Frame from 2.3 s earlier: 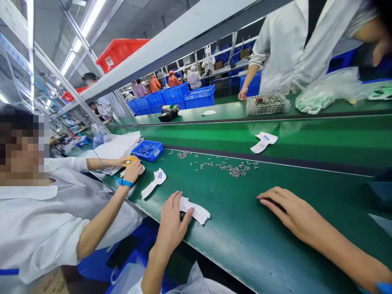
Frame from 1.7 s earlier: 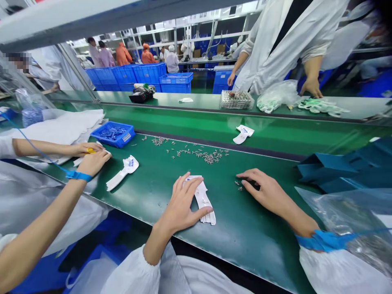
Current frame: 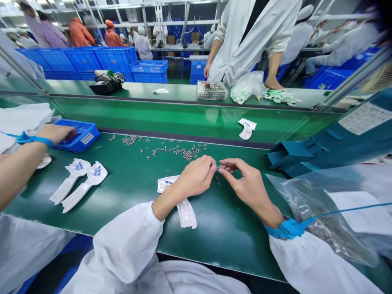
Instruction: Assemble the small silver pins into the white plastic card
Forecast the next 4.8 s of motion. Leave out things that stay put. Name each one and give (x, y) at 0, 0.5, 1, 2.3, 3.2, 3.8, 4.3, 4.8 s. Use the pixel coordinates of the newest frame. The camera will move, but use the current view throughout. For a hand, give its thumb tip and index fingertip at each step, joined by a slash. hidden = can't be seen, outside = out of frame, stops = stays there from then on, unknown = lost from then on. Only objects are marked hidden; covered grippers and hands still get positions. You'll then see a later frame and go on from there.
left hand: (214, 166)/(216, 170) (218, 171)/(215, 170) (218, 173)/(217, 167) (216, 168)/(217, 167) (217, 168)/(216, 169) (216, 164)/(219, 166) (217, 163)/(218, 166) (222, 170)/(220, 163)
right hand: (220, 170)/(220, 164) (220, 171)/(221, 160) (221, 169)/(224, 163) (220, 170)/(224, 164) (222, 170)/(223, 170) (225, 168)/(227, 158) (222, 167)/(222, 165) (223, 164)/(221, 164)

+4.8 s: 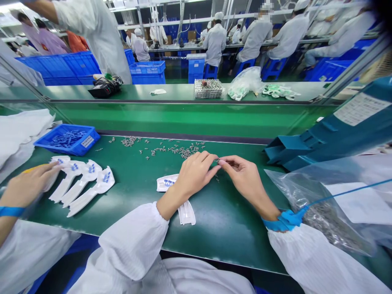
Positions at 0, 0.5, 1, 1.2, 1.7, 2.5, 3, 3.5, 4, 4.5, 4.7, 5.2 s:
small silver pin: (218, 160) (216, 162) (218, 161) (219, 161) (219, 161) (218, 162) (221, 163) (219, 163) (221, 163) (212, 165) (217, 170) (212, 173)
left hand: (219, 167)/(217, 160) (213, 164)/(214, 164) (215, 161)/(216, 171) (217, 160)/(218, 169) (216, 161)/(220, 162) (217, 162)/(219, 162) (220, 164)/(223, 162) (222, 163)/(218, 160) (223, 165)/(220, 163) (212, 165)/(213, 158) (217, 174)/(219, 168) (211, 175)/(213, 179)
right hand: (220, 161)/(218, 162) (220, 164)/(217, 164) (222, 163)/(221, 163) (222, 163)/(221, 162) (221, 164)/(221, 163) (218, 165)/(221, 163) (218, 166)/(224, 164) (218, 167)/(222, 165) (222, 167)/(227, 166) (215, 172)/(221, 172) (217, 172)/(222, 171) (214, 175)/(212, 174)

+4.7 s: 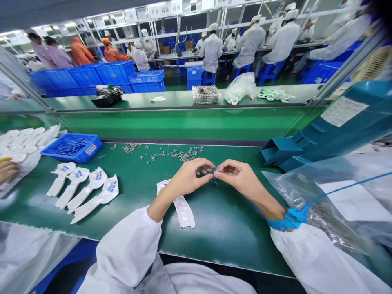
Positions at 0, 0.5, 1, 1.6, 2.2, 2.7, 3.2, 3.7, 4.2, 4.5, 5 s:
white plastic card: (179, 202) (179, 202) (179, 202) (166, 210) (170, 207) stops
small silver pin: (213, 172) (209, 175) (191, 200) hidden hidden hidden hidden hidden hidden hidden hidden
small silver pin: hidden hidden hidden hidden hidden hidden (183, 199) (183, 194) (177, 199) (173, 202) (172, 205)
left hand: (214, 176)/(215, 171) (207, 178)/(209, 181) (190, 205)/(194, 205) (203, 230)/(182, 188) (203, 230)/(182, 187) (202, 232)/(182, 187) (182, 211)/(176, 192) (158, 198)/(166, 189) (134, 203)/(147, 197) (167, 202)/(167, 197) (171, 203)/(170, 197)
right hand: (213, 174)/(219, 174) (210, 177)/(209, 176) (191, 197)/(193, 202) (177, 209)/(184, 214) (183, 206)/(185, 204) (209, 175)/(207, 177) (183, 198)/(186, 203) (187, 196)/(183, 196) (167, 230)/(167, 233) (177, 202)/(175, 202) (175, 206)/(172, 207)

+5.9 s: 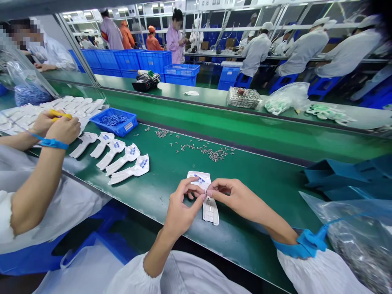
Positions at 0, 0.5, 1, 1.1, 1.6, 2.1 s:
white plastic card: (208, 199) (210, 195) (210, 195) (210, 194) (196, 186) (207, 141)
left hand: (204, 194)/(199, 180) (231, 224)/(216, 180) (232, 227)/(215, 178) (230, 226)/(214, 177) (209, 198)/(204, 176) (210, 145)/(206, 128)
right hand: (207, 192)/(207, 197) (213, 198)/(219, 207) (214, 197)/(216, 196) (213, 198)/(216, 196) (248, 185)/(243, 180) (252, 177)/(245, 176)

